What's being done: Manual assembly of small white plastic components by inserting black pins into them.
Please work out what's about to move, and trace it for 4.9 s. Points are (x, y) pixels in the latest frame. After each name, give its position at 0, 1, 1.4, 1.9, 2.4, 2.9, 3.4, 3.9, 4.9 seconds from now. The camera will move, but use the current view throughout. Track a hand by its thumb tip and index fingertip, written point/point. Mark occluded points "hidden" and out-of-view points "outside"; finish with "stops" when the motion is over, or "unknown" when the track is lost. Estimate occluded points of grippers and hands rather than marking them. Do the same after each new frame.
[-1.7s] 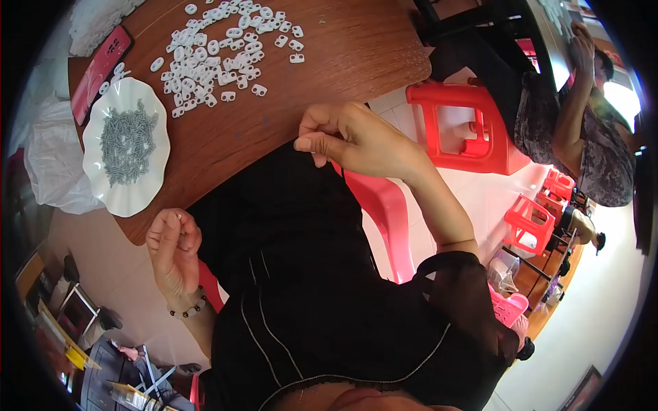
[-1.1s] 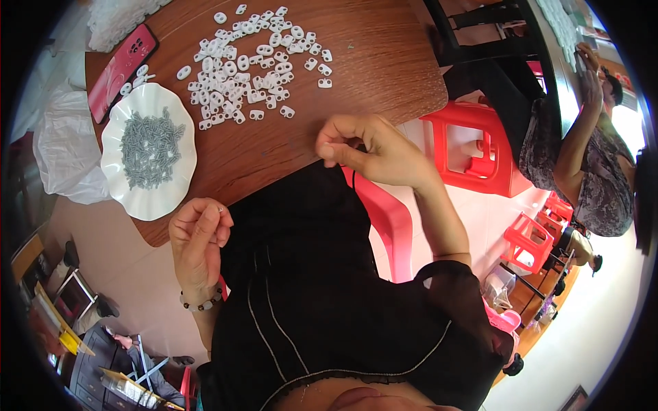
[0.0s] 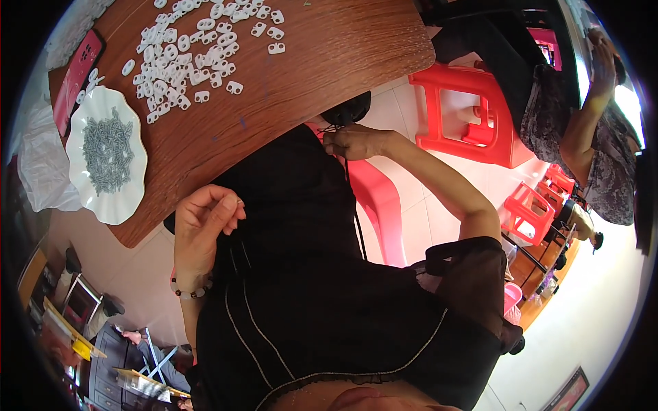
black cable: (349, 183) (394, 186) (407, 187) (377, 264) stops
small white two-hole plastic insert: hidden hidden hidden hidden (225, 126) (182, 145) (187, 146) (188, 147) (205, 149)
small metal spring: hidden hidden hidden hidden hidden (180, 154) (183, 156) (190, 156) (202, 156)
left hand: (230, 195)/(239, 203) (229, 185)/(237, 194) (237, 182)/(244, 191) unknown
right hand: (332, 151)/(334, 151) (369, 157)/(375, 159) (386, 170)/(394, 171) (382, 154)/(387, 149) (235, 137)/(239, 127) (183, 142)/(182, 142) (192, 148)/(194, 145) (193, 150)/(196, 148) (209, 143)/(212, 147)

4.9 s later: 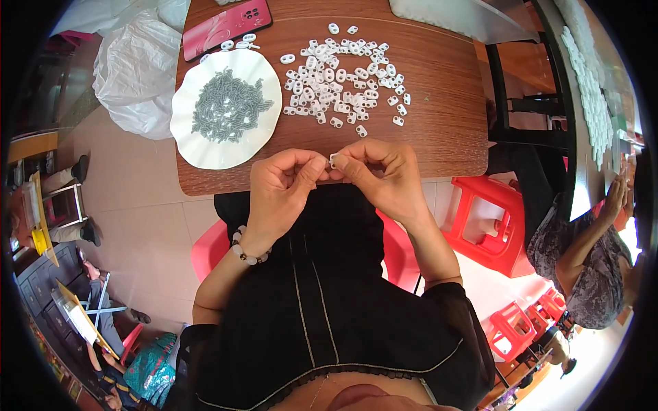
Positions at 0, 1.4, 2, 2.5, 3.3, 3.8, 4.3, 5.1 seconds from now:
small white two-hole plastic insert: (334, 160) (335, 154) (332, 156) (330, 158) (335, 155) (333, 157) (338, 153) (347, 146)
small metal spring: (328, 163) (324, 154) (325, 157) (324, 159) (324, 155) (325, 157) (325, 158) (337, 147)
left hand: (322, 162)/(327, 163) (313, 150)/(324, 159) (316, 156)/(324, 159) (316, 156)/(324, 159) (311, 153)/(324, 158) (316, 155)/(322, 157) (316, 155)/(323, 157) (291, 146)/(299, 136)

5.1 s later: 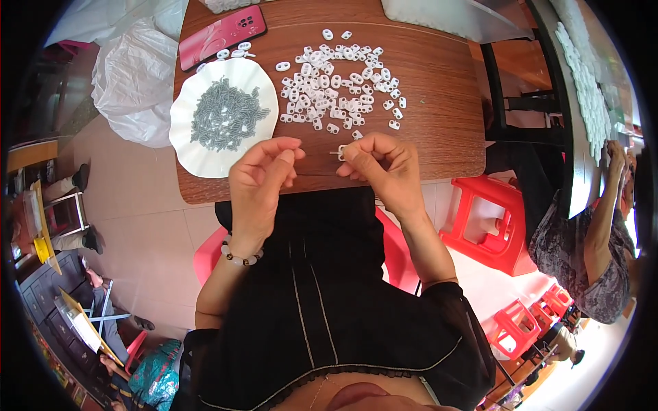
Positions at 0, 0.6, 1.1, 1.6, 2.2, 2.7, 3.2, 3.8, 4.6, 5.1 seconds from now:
small white two-hole plastic insert: (342, 152) (382, 137) (379, 135) (375, 133) (356, 148) (339, 151) (341, 151) (339, 152) (348, 177) (353, 181)
small metal spring: (333, 153) (373, 136) (370, 134) (368, 133) (346, 148) (332, 152) (334, 151) hidden hidden hidden
white oval plastic cord-lock shell: (283, 66) (283, 66) (285, 65) (311, 101) (327, 151) (319, 149) (323, 150) (326, 152) (339, 175) (343, 179)
left hand: (288, 154)/(295, 144) (275, 93)/(276, 89) (284, 68)/(278, 61) (300, 95)/(313, 90) (317, 150)/(325, 138) (308, 148)/(319, 138) (313, 150)/(321, 140) (318, 155)/(323, 144) (330, 172)/(340, 169) (334, 172)/(343, 178)
right hand: (349, 150)/(345, 157) (391, 135)/(384, 144) unknown

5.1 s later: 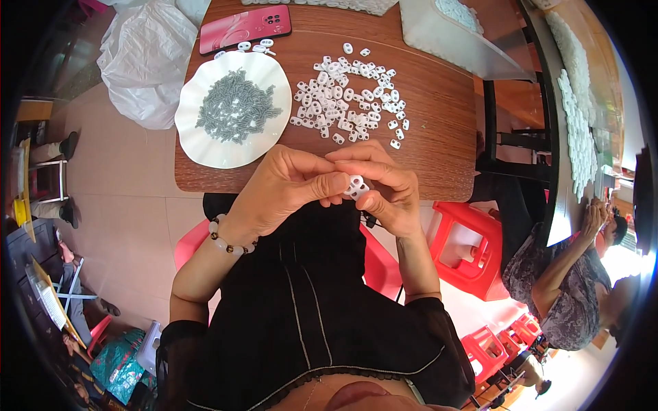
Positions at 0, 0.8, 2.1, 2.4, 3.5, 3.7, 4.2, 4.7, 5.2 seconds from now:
small white two-hole plastic insert: (361, 190) (365, 191) (367, 205) (367, 206) hidden hidden hidden hidden hidden
white oval plastic cord-lock shell: (355, 186) (359, 187) (364, 203) (365, 204) (351, 168) stops
left hand: (346, 179)/(350, 186) (351, 181)/(354, 190) (357, 203)/(362, 211) (357, 204)/(363, 212) (340, 165)/(352, 172) (338, 164)/(350, 170) stops
right hand: (357, 207)/(341, 165) (363, 213)/(341, 170) (364, 222)/(340, 190) (363, 225)/(340, 193) (372, 177)/(329, 150) (371, 171)/(330, 148) (360, 163)/(331, 147) (346, 173)/(330, 148) (349, 175)/(331, 151)

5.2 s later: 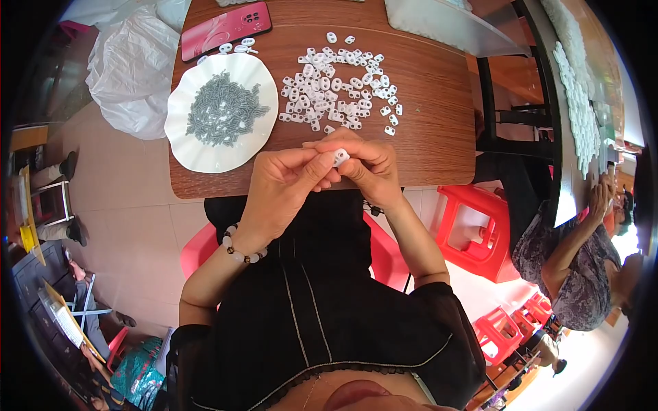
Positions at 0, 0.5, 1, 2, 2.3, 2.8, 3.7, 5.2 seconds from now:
white oval plastic cord-lock shell: (340, 157) (340, 158) (432, 73) hidden hidden hidden hidden hidden
left hand: (329, 158)/(340, 160) (327, 157)/(339, 159) (307, 138)/(315, 158) (313, 149)/(316, 167) (312, 147)/(316, 164) (312, 147)/(317, 161) (308, 149)/(314, 150) (225, 115)/(225, 103)
right hand: (341, 168)/(321, 145) (342, 169)/(323, 144) (435, 72)/(424, 57) (381, 90)/(391, 86) (383, 93)/(391, 86) (375, 100)/(381, 96) (328, 157)/(321, 146) (330, 153)/(336, 151)

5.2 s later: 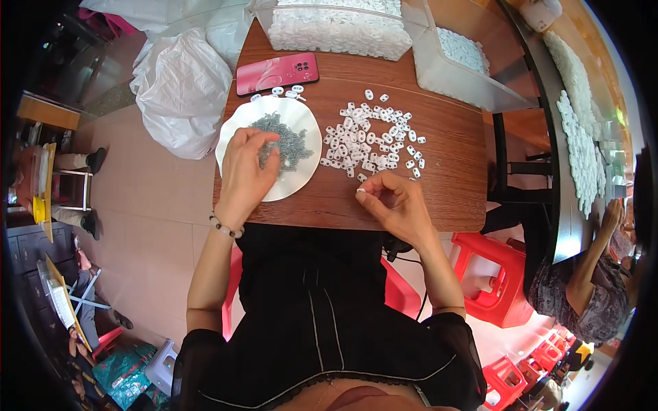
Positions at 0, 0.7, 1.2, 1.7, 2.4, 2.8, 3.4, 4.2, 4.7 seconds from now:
small white two-hole plastic insert: (361, 191) (359, 190) (347, 175) (336, 161) (346, 168) (351, 172) (355, 181) stops
small metal spring: hidden hidden (281, 122) (328, 153) (336, 162) (340, 167) (348, 176) (349, 179) (347, 181)
left hand: (276, 151)/(276, 140) (300, 132)/(295, 129) (276, 122)/(281, 122) (316, 152)/(323, 151) (337, 171)/(339, 162) (335, 168)/(339, 166) (343, 176)/(347, 175) stops
right hand: (362, 196)/(367, 195) (361, 195)/(365, 193) (349, 179)/(354, 177) (339, 169)/(339, 158) (345, 178)/(345, 175) (355, 178)/(353, 170) (361, 179)/(360, 179) (363, 183)/(363, 185) (359, 184)/(359, 184)

